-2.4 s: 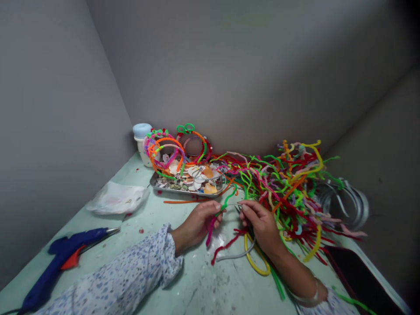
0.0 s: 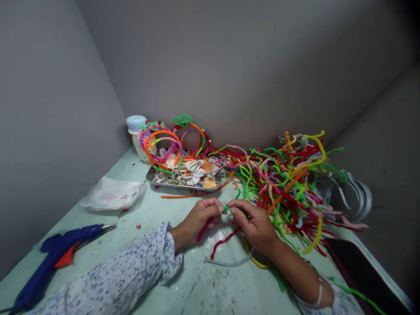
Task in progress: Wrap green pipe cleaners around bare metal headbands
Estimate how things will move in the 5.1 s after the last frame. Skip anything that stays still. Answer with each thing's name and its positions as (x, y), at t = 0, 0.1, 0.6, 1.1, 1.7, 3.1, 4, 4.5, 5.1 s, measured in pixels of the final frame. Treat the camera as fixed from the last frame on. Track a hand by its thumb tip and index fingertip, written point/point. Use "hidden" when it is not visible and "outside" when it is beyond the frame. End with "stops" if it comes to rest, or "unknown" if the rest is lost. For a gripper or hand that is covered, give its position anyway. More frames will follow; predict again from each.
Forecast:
bare metal headband: (252, 253) (252, 253) (252, 252) (254, 248) (256, 246) (257, 244) (257, 251) stops
green pipe cleaner: (227, 208) (227, 208) (227, 209) (227, 211) (228, 211) (231, 216) (231, 219) (232, 220) (232, 217)
right hand: (232, 210)/(226, 207) (232, 210)/(226, 207) (232, 210)/(226, 210) (230, 208)/(225, 211) (230, 207)/(228, 214) (232, 210)/(230, 216) (231, 209)/(231, 214) (231, 210)/(231, 214) (233, 207)/(233, 211)

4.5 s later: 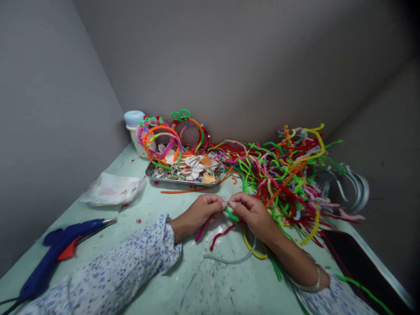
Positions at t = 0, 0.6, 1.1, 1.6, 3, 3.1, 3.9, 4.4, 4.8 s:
bare metal headband: (255, 242) (254, 241) (249, 239) (248, 241) (254, 241) (254, 240) (259, 234) (257, 232) (247, 241)
green pipe cleaner: (230, 213) (231, 209) (229, 202) (229, 205) (237, 200) (237, 200) (235, 205) (232, 197) (228, 191)
magenta pipe cleaner: (203, 228) (204, 224) (204, 218) (204, 219) (205, 222) (205, 222) (205, 226) (204, 221) (203, 218)
left hand: (229, 205)/(221, 212) (225, 199)/(220, 211) (223, 198)/(218, 204) (224, 200)/(219, 206) (226, 204)/(221, 209) (226, 204)/(221, 210) (232, 208)/(224, 214) (224, 202)/(219, 208) (220, 197)/(216, 204)
right hand: (230, 203)/(230, 207) (232, 200)/(231, 205) (232, 204)/(227, 197) (233, 205)/(227, 198) (232, 202)/(230, 204) (232, 201)/(231, 205) (235, 208)/(239, 211) (233, 199)/(235, 206) (232, 201)/(231, 198)

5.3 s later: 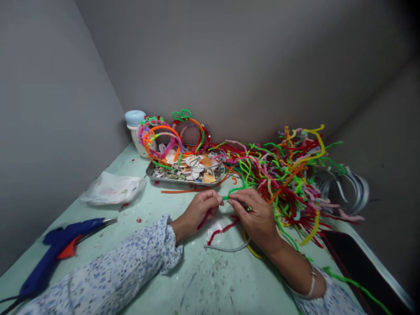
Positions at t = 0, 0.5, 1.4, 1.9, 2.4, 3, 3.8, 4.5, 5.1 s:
bare metal headband: (248, 242) (249, 242) (249, 242) (250, 242) (251, 236) (251, 235) (252, 232) stops
green pipe cleaner: (230, 193) (227, 199) (228, 200) (228, 200) (229, 203) (228, 203) (228, 203) (232, 206) (234, 207)
right hand: (233, 201)/(229, 198) (232, 201)/(229, 199) (235, 199)/(228, 198) (234, 199)/(228, 200) (231, 199)/(228, 203) (231, 197)/(231, 207) (232, 199)/(234, 209) (233, 200)/(238, 209) (234, 201)/(239, 208)

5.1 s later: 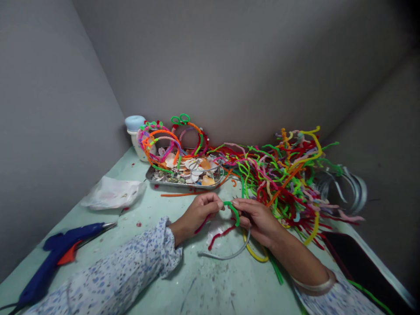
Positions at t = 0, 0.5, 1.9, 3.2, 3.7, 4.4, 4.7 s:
bare metal headband: (249, 233) (251, 232) (247, 245) (248, 247) (251, 243) (254, 236) (251, 236)
right hand: (233, 203)/(239, 210) (233, 204)/(237, 211) (233, 207)/(227, 201) (233, 208)/(228, 204) (231, 204)/(230, 209) (232, 207)/(237, 213) (231, 202)/(234, 208)

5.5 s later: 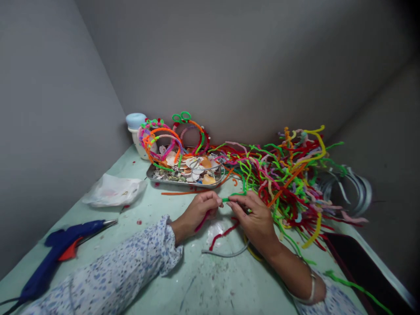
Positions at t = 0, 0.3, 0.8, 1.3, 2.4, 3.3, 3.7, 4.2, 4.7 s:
bare metal headband: (247, 245) (247, 246) (247, 246) (246, 246) (247, 243) (250, 237) stops

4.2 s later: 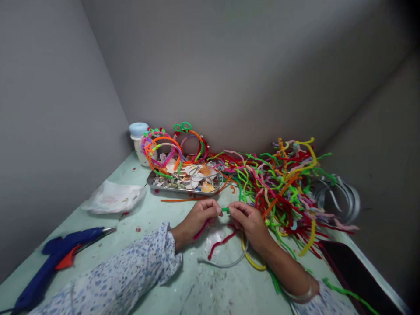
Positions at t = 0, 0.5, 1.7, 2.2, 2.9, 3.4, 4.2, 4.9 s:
right hand: (230, 208)/(227, 212) (230, 209)/(227, 212) (229, 209)/(228, 213) (230, 208)/(230, 216) (230, 209)/(232, 216) (230, 211)/(235, 217) (230, 212)/(237, 218) (231, 210)/(225, 204)

